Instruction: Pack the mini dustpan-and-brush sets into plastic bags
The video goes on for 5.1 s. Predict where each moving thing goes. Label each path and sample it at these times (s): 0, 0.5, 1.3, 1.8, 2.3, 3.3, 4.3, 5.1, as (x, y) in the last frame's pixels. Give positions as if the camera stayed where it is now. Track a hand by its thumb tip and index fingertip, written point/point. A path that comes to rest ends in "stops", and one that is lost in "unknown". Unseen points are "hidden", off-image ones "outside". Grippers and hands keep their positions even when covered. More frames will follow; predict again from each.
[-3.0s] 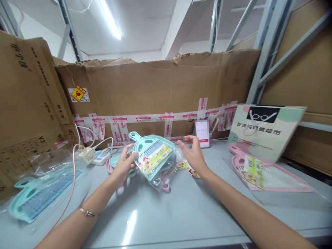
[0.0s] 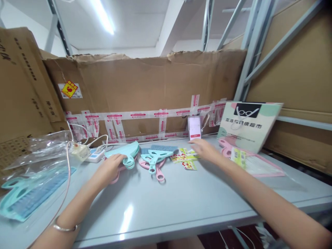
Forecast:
pink mini dustpan: (250, 162) (237, 155) (141, 146) (166, 134) (191, 124) (136, 141) (140, 161) (150, 167)
pink mini brush with white bristles: (247, 160) (234, 154) (141, 146) (166, 133) (189, 125) (168, 137) (144, 164) (150, 163)
green and yellow label card: (239, 158) (229, 154) (140, 149) (171, 141) (181, 151) stops
clear plastic bag: (257, 165) (243, 159) (145, 152) (147, 123) (118, 129) (67, 138) stops
left hand: (122, 163)/(128, 161) (116, 153)/(122, 147) (134, 147)/(129, 149) (131, 121)/(127, 128) unknown
right hand: (193, 147)/(188, 145) (244, 145)/(249, 151) (159, 152)/(162, 153) (180, 138)/(187, 136) (202, 128)/(204, 124) (170, 139)/(171, 140) (154, 163)/(149, 159) (161, 155)/(157, 152)

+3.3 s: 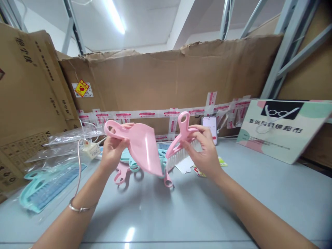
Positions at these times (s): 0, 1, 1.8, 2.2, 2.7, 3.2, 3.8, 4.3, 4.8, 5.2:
pink mini dustpan: (142, 147) (150, 178) (161, 182) (160, 180) (161, 181) (162, 186) (163, 191) (158, 186) (154, 184) (159, 185)
pink mini brush with white bristles: (183, 143) (151, 174) (159, 173) (159, 175) (159, 176) (160, 180) (162, 185) (157, 180) (153, 178) (157, 178)
left hand: (131, 138)/(133, 129) (157, 159)/(159, 147) (161, 163)/(162, 152) (159, 157)/(161, 155) (158, 157)/(156, 163) (159, 159)/(152, 168) (162, 164)/(153, 177) (159, 158)/(148, 168) (157, 157)/(151, 165) (156, 161)/(156, 158)
right hand: (181, 141)/(182, 143) (163, 167)/(157, 163) (170, 159)/(166, 155) (166, 162)/(168, 163) (166, 160)/(169, 160) (164, 159)/(164, 153) (163, 158)/(159, 161) (187, 151)/(186, 146) unknown

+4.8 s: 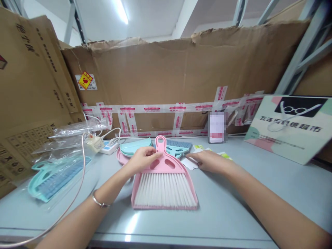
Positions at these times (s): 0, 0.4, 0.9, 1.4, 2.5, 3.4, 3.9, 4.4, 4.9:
pink mini dustpan: (164, 181) (169, 181) (169, 178) (169, 164) (169, 142) (183, 143) (173, 154) (180, 148) (176, 152)
pink mini brush with white bristles: (163, 174) (168, 174) (169, 170) (169, 159) (167, 138) (181, 138) (171, 149) (177, 144) (174, 148)
green and yellow label card: (195, 155) (188, 157) (209, 129) (168, 171) (170, 139) (187, 142) (180, 150) (185, 145) (181, 149)
clear plastic bag: (79, 129) (79, 129) (79, 129) (79, 129) (79, 129) (81, 130) (153, 114) (153, 126) (161, 132)
left hand: (163, 153)/(157, 161) (163, 156)/(161, 153) (163, 153)/(163, 151) (162, 149)/(164, 147) (157, 147)/(150, 130) (101, 132)/(100, 134) (146, 146)/(156, 126) (146, 145)/(148, 127) (159, 152)/(159, 135)

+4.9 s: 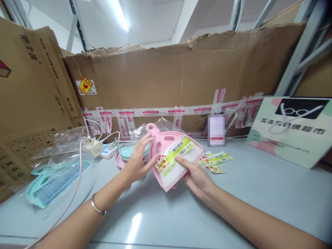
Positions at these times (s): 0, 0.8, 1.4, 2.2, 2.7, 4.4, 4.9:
pink mini dustpan: (174, 156) (170, 155) (169, 162) (166, 148) (169, 141) (239, 154) (255, 163)
pink mini brush with white bristles: (171, 152) (168, 150) (167, 156) (166, 145) (168, 139) (235, 149) (251, 159)
green and yellow label card: (174, 155) (171, 156) (167, 161) (167, 146) (170, 140) (238, 158) (257, 165)
clear plastic bag: (157, 137) (157, 136) (162, 149) (165, 146) (169, 145) (238, 159) (255, 167)
left hand: (156, 157)/(156, 139) (165, 159)/(162, 149) (162, 160)/(162, 154) (157, 154)/(156, 151) (164, 166)/(158, 142) (161, 165)/(165, 160) (147, 157)/(148, 154)
right hand: (175, 157)/(175, 150) (181, 149)/(182, 144) (179, 151)/(178, 153) (179, 156)/(176, 148) (185, 147)/(189, 155) (272, 153)/(266, 145) unknown

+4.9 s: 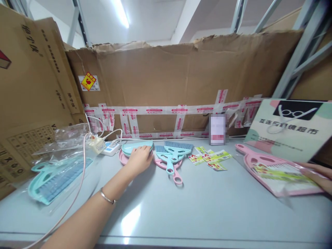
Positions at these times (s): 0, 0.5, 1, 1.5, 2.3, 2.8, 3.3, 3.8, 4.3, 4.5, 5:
teal mini dustpan: (136, 147) (137, 148) (148, 137) (189, 158) (181, 167) (179, 167) (180, 167) (181, 167) (188, 170) stops
teal mini brush with blue bristles: (175, 152) (175, 152) (175, 152) (179, 150) (185, 146) (208, 122) (179, 166) (179, 165) (185, 169) stops
pink mini dustpan: (262, 158) (274, 166) stops
pink mini brush with white bristles: (257, 154) (270, 162) stops
green and yellow label card: (267, 157) (283, 161) stops
clear plastic bag: (264, 160) (278, 167) stops
left hand: (152, 154)/(152, 151) (149, 152)/(148, 152) (143, 149)/(148, 151) (164, 155)/(171, 158) (166, 155)/(171, 151) (165, 155)/(170, 151) (167, 152)/(171, 151) (171, 155)/(173, 156) (174, 158)/(175, 160) (175, 158)/(177, 160) (174, 157)/(174, 163)

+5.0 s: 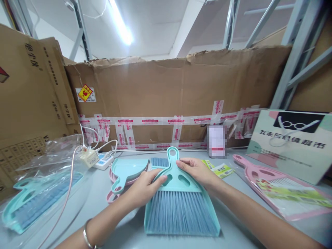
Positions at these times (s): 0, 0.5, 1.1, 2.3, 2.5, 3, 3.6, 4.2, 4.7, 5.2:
teal mini dustpan: (179, 198) (174, 192) (172, 188) (169, 163) (173, 167) (174, 168) (172, 172) (176, 190) (173, 194) (180, 180)
teal mini brush with blue bristles: (178, 192) (173, 187) (170, 183) (167, 161) (172, 165) (172, 164) (171, 168) (176, 183) (174, 186) (179, 176)
green and yellow label card: (223, 171) (215, 173) (205, 156) (171, 164) (176, 170) (177, 169) (176, 173) (183, 184) (176, 188) (182, 177)
clear plastic bag: (54, 151) (54, 151) (54, 151) (54, 151) (54, 151) (61, 152) (70, 143) (126, 161) (139, 161) (150, 160)
left hand: (167, 175)/(169, 182) (162, 172)/(161, 179) (163, 170)/(163, 172) (161, 165)/(151, 154) (167, 170)/(158, 157) (79, 139)/(68, 142) (73, 132)/(68, 137) (134, 153)/(131, 159) (150, 168)/(147, 174) (162, 180)/(165, 181)
right hand: (174, 161)/(171, 167) (227, 180)/(219, 169) (204, 159)/(208, 163) (179, 169)/(173, 165) (177, 171)/(173, 170) (178, 171)/(175, 169) (179, 172)/(174, 173) (186, 183)/(179, 182) (180, 186)/(175, 186) (184, 180)/(180, 177)

